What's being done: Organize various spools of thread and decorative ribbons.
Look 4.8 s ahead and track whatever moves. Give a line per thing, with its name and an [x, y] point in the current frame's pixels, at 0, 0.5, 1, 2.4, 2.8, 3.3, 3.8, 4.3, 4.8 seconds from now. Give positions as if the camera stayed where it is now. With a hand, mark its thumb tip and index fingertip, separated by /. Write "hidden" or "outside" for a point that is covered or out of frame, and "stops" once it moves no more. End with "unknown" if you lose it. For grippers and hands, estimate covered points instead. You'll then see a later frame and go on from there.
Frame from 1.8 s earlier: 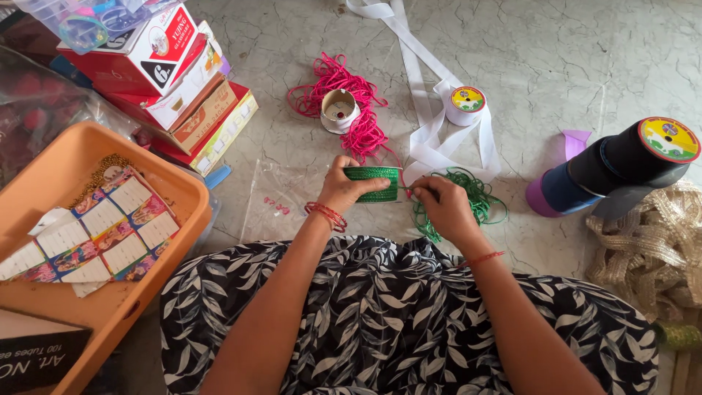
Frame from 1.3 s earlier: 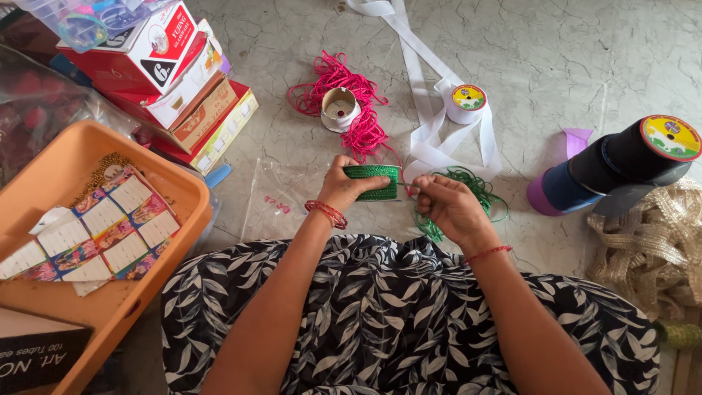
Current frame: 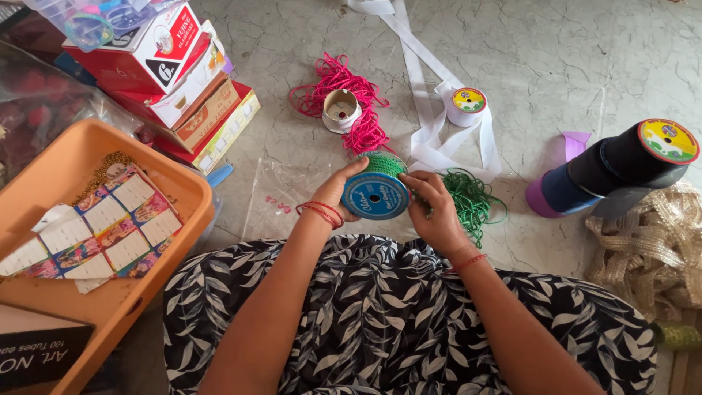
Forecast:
green cord spool with blue label: [376, 187] [381, 193] [405, 178] [366, 164] [366, 164] [367, 164] [366, 166] [367, 177] [375, 186]
left hand: [363, 155]/[377, 168] [356, 166]/[380, 181] [378, 169]/[369, 156] [329, 142]/[357, 154] [329, 142]/[358, 153] [329, 143]/[358, 160] [330, 143]/[359, 155] [338, 146]/[359, 161] [360, 160]/[369, 182]
right hand: [411, 202]/[402, 176] [394, 211]/[406, 178] [428, 188]/[427, 192] [396, 203]/[398, 196] [398, 201]/[393, 195] [398, 202]/[393, 199] [401, 197]/[397, 192] [400, 203]/[398, 199] [392, 206]/[392, 199]

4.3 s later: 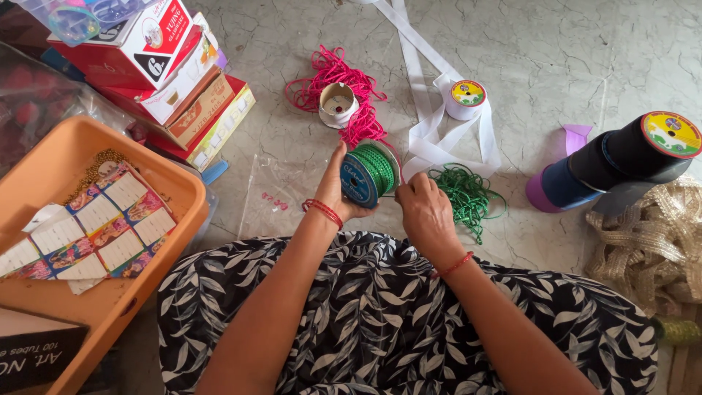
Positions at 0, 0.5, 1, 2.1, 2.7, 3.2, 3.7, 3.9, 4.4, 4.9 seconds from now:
green cord spool with blue label: [369, 173] [376, 183] [378, 185] [378, 192] [371, 192] [368, 191] [366, 193] [367, 194] [366, 194] [371, 188]
left hand: [339, 142]/[360, 157] [361, 156]/[370, 178] [391, 192]/[364, 169] [388, 191]/[368, 181] [386, 186]/[373, 189] [382, 187]/[359, 186] [379, 184]/[348, 185] [380, 187]/[364, 190] [379, 185]/[368, 188] [380, 177]/[371, 185]
right hand: [402, 201]/[400, 197] [393, 204]/[393, 197] [399, 198]/[398, 201] [394, 202]/[407, 208] [406, 194]/[410, 191] [389, 201]/[389, 213] [396, 193]/[398, 199] [394, 198]/[410, 200] [394, 195]/[388, 206] [398, 193]/[398, 207]

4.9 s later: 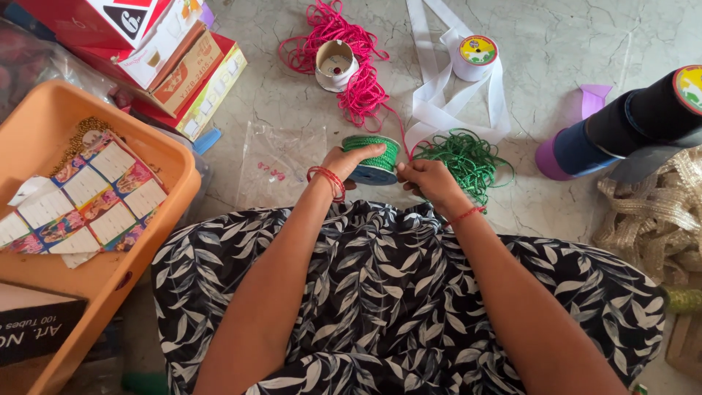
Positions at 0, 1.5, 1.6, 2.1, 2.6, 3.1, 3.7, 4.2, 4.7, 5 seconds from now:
green cord spool with blue label: [371, 159] [368, 160] [368, 159] [374, 162] [374, 158] [374, 157] [365, 127] [176, 58] [217, 58] [346, 107]
tangled bundle of green cord: [461, 160] [461, 160] [461, 160] [461, 160] [461, 160] [461, 160] [461, 160] [458, 159] [443, 134] [437, 128]
left hand: [380, 148]/[370, 156] [375, 145]/[362, 160] [374, 142]/[361, 159] [377, 145]/[375, 162] [375, 139]/[376, 155] [373, 131]/[380, 152] [342, 95]/[368, 115] [138, 79]/[195, 36] [170, 67]/[223, 41] [324, 83]/[345, 100]
right hand: [399, 165]/[399, 180] [400, 164]/[406, 176] [402, 165]/[404, 175] [399, 168]/[395, 176] [403, 164]/[402, 170] [406, 165]/[406, 167] [437, 139]/[436, 135] [450, 160]/[453, 155] [466, 124]/[474, 116] [459, 147]/[469, 122]

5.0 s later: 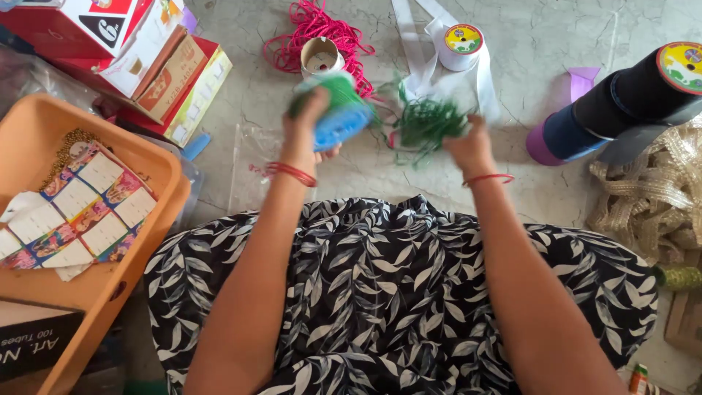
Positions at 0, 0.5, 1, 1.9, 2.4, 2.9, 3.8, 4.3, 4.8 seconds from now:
green cord spool with blue label: [331, 110] [368, 143] [389, 133] [341, 136] [332, 127] [327, 142] [363, 150] [381, 158] [377, 157]
left hand: [307, 86]/[330, 102] [386, 140]/[340, 125] [387, 139]/[339, 109] [357, 128]/[297, 106] [343, 113]/[296, 103] [327, 122]/[293, 130] [350, 121]/[362, 150] [363, 150]/[363, 178] [364, 154]/[362, 141]
right hand: [449, 142]/[457, 116] [397, 158]/[400, 131] [421, 151]/[423, 137] [372, 132]/[383, 135] [370, 133]/[377, 126] [357, 155]/[362, 150] [376, 157]/[376, 152] [377, 163]/[380, 159] [381, 166]/[381, 162]

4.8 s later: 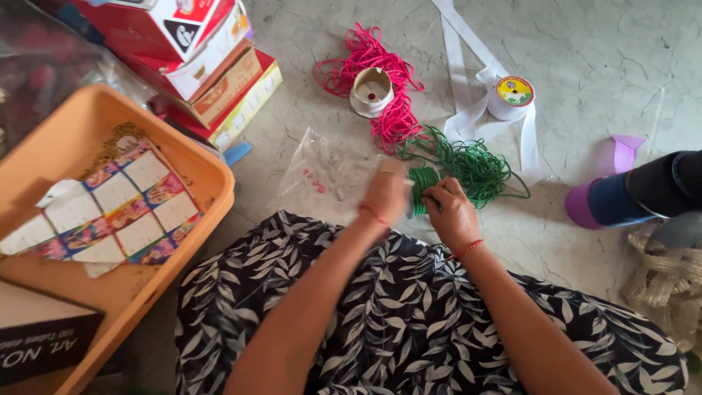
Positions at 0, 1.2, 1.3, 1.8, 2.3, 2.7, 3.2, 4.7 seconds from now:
left hand: [406, 184]/[406, 172] [412, 210]/[416, 181] [414, 209]/[415, 179] [418, 211]/[417, 181] [416, 209]/[417, 181] [414, 208]/[412, 183] [414, 210]/[414, 185] [410, 192]/[413, 174]
right hand: [425, 200]/[426, 196] [444, 201]/[443, 200] [441, 205]/[441, 199] [440, 213]/[445, 213] [442, 205]/[445, 206] [423, 207]/[423, 210] [423, 215]/[423, 216] [428, 215]/[434, 209]

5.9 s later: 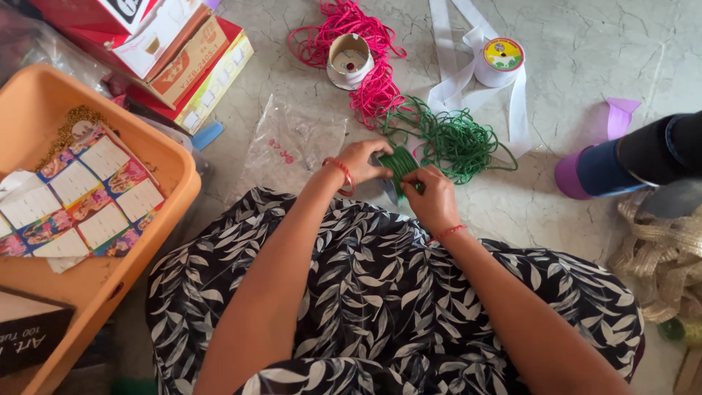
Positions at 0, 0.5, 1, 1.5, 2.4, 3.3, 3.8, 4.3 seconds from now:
left hand: [390, 179]/[391, 153] [402, 195]/[402, 156] [399, 190]/[396, 149] [399, 186]/[394, 148] stops
right hand: [404, 186]/[407, 180] [414, 180]/[414, 174] [422, 181]/[423, 179] [419, 173]/[423, 172] [417, 174]/[418, 178] [423, 179]/[422, 180] [428, 163]/[426, 167] [422, 176]/[417, 172]

